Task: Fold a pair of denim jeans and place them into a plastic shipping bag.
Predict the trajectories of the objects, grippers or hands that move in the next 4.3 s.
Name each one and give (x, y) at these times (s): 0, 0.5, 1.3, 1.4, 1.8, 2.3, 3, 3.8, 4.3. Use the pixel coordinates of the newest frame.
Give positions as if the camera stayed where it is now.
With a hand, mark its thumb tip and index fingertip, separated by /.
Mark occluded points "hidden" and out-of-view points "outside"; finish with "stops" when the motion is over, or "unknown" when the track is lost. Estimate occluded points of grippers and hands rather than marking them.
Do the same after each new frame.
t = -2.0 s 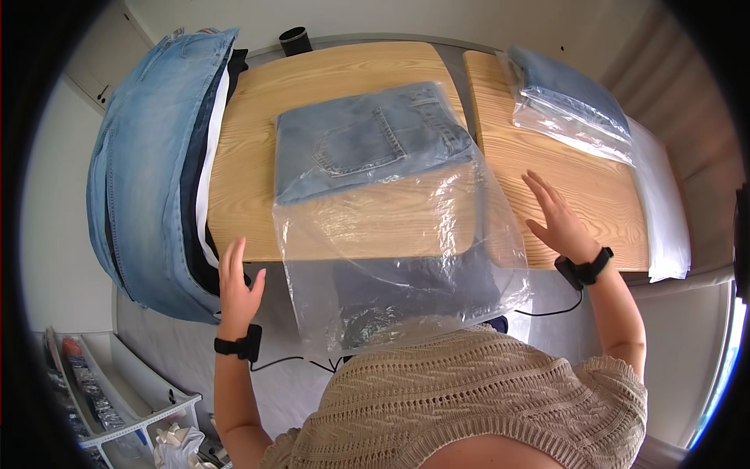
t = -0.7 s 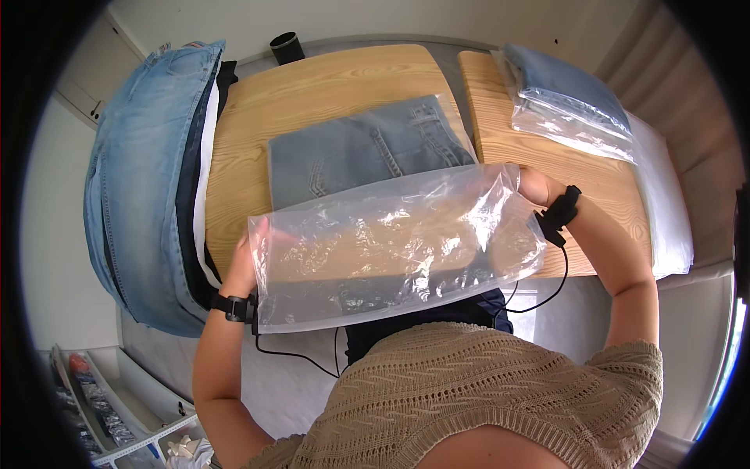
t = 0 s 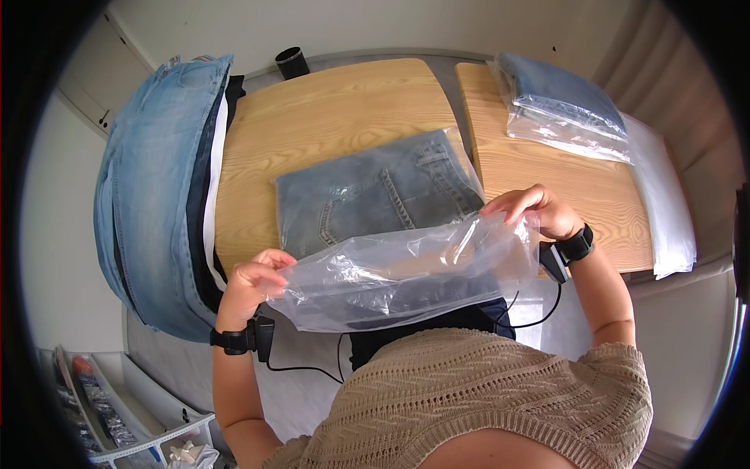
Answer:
folded jeans in clear plastic bag: (377, 202) (371, 204) (379, 211) (380, 211) (382, 223) (380, 217) (380, 213) (385, 214) (382, 207)
left hand: (283, 289)/(284, 285) (274, 217)/(288, 226) (269, 265)/(279, 268) (268, 265)/(279, 271) (268, 277)/(282, 281) (264, 228)/(279, 229) (273, 191)/(276, 198) (277, 272)/(281, 279) (343, 256)/(339, 211)
right hand: (519, 225)/(508, 226) (468, 164)/(457, 179) (497, 211)/(492, 217) (506, 206)/(500, 212) (516, 210)/(501, 214) (477, 154)/(482, 172) (468, 137)/(465, 147) (505, 207)/(501, 222) (394, 239)/(392, 214)

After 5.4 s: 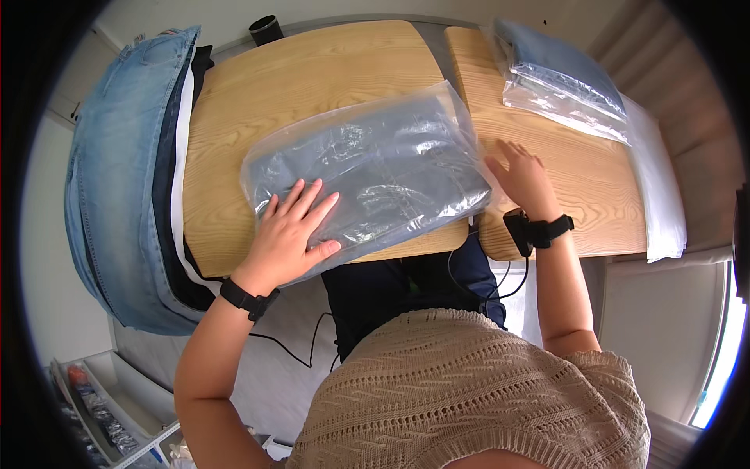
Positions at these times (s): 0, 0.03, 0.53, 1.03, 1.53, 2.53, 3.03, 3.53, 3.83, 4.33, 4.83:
folded jeans in clear plastic bag: (366, 176) (366, 176) (359, 181) (360, 181) (368, 184) (355, 163) (318, 105) (316, 105) (340, 155) (352, 182) (354, 191)
left hand: (334, 245)/(332, 197) (334, 244)/(332, 196) (319, 244)/(317, 194) (317, 245)/(317, 197) (279, 240)/(274, 203) (235, 215)/(220, 192) (228, 166)/(207, 137) (224, 163)/(214, 146) (208, 186)/(214, 172) (260, 234)/(256, 232) (309, 230)/(297, 172)
right hand: (480, 163)/(486, 141) (494, 157)/(503, 139) (372, 203)/(361, 174) (372, 206)/(361, 177) (494, 177)/(497, 157) (491, 159)/(490, 122) (434, 80)/(442, 64) (437, 99)/(444, 77) (470, 107)/(466, 101) (457, 188)/(467, 166) (390, 207)/(388, 155)

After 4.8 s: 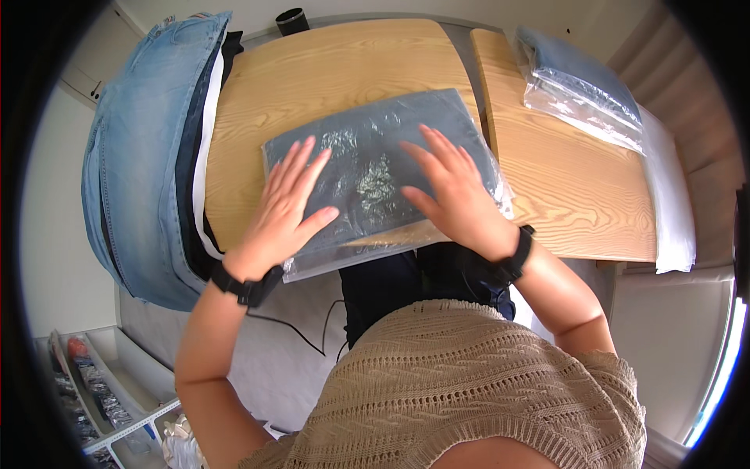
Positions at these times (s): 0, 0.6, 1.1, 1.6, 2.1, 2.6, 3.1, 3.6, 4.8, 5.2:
folded jeans in clear plastic bag: (377, 176) (380, 175) (378, 175) (375, 172) (374, 172) (484, 170) (609, 38) (582, 69) stops
left hand: (331, 210)/(324, 153) (346, 222)/(357, 177) (295, 186)/(294, 157) (279, 222)/(278, 230) (273, 227)/(276, 231) (223, 198)/(238, 181) outside (536, 52)/(522, 46) (246, 139)/(237, 132) (164, 231)/(150, 230)

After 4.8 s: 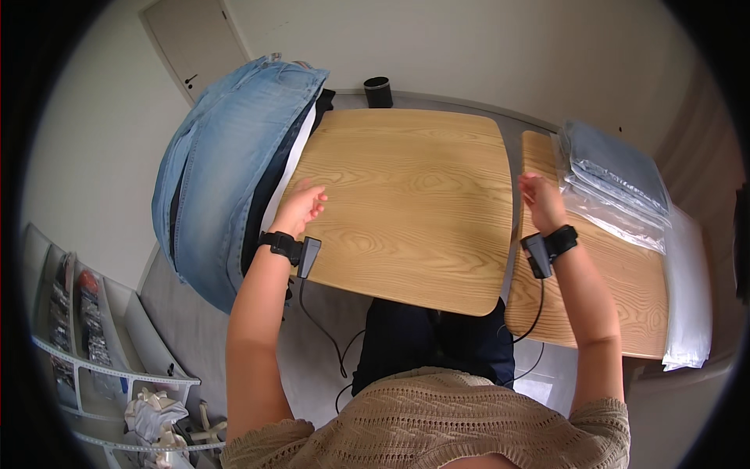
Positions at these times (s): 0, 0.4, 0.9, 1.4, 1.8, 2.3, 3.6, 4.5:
light blue jeans with orange trim: (223, 170) (225, 172) (222, 169) (270, 160) (280, 208) (282, 205) (323, 244) (270, 307)
left hand: (321, 189)/(314, 181) (227, 234)/(216, 227) (239, 239)/(236, 234) (395, 276)/(389, 272) (325, 191)/(333, 188) (214, 156)/(199, 150) (358, 263)/(343, 230) (107, 316)/(109, 307)
right hand: (530, 180)/(526, 176) (407, 219)/(403, 217) (407, 219)/(402, 220) (392, 234)/(373, 247) (376, 269)/(376, 273) (372, 277)/(371, 279) (347, 308)/(333, 275) (312, 182)/(306, 167)

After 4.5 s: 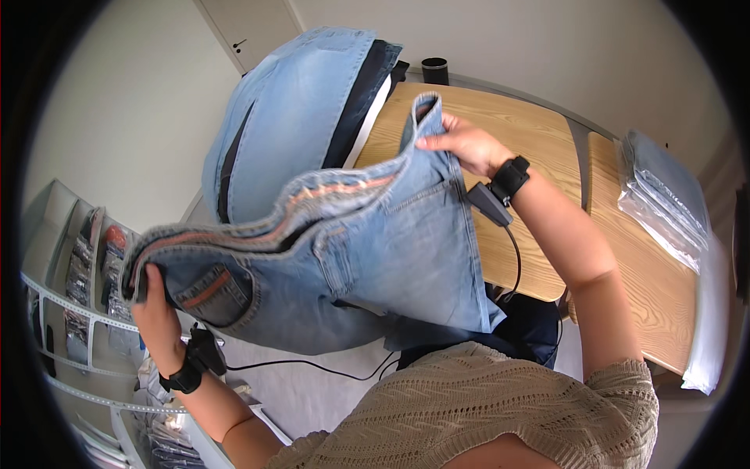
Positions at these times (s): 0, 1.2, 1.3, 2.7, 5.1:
light blue jeans with orange trim: (334, 270) (302, 244) (303, 240) (339, 251) (539, 118)
left hand: (147, 264)/(150, 255) (141, 244)/(157, 240) (147, 236)/(163, 232) (310, 221)/(294, 172) (176, 24)/(176, 32)
right hand: (419, 142)/(409, 126) (357, 74)/(347, 91) (355, 77)/(345, 94) (328, 181)/(326, 192) unknown

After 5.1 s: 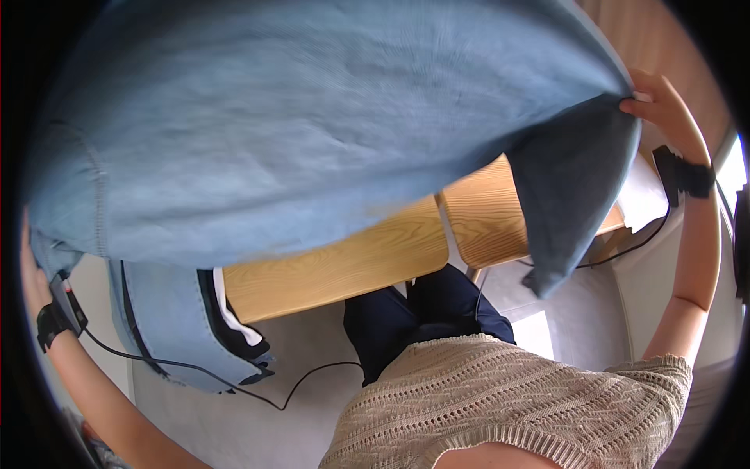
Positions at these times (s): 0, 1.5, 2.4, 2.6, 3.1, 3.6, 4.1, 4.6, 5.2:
light blue jeans with orange trim: (316, 135) (376, 219) (427, 244) (443, 242) (449, 237) (430, 249) stops
left hand: (40, 206)/(42, 209) (161, 282)/(155, 280) (222, 198)/(221, 190) (300, 180)/(302, 173) (342, 206)/(344, 192) (323, 207)/(318, 201) (324, 204)/(315, 202) (315, 202)/(306, 204) (319, 203)/(308, 206)
right hand: (625, 102)/(617, 87) (546, 173)/(552, 168) (615, 195)/(615, 193) (598, 190)/(594, 179) (611, 181)/(613, 171) (581, 169)/(582, 175) (587, 179)/(589, 184) (602, 205)/(605, 210) (602, 198)/(608, 185)

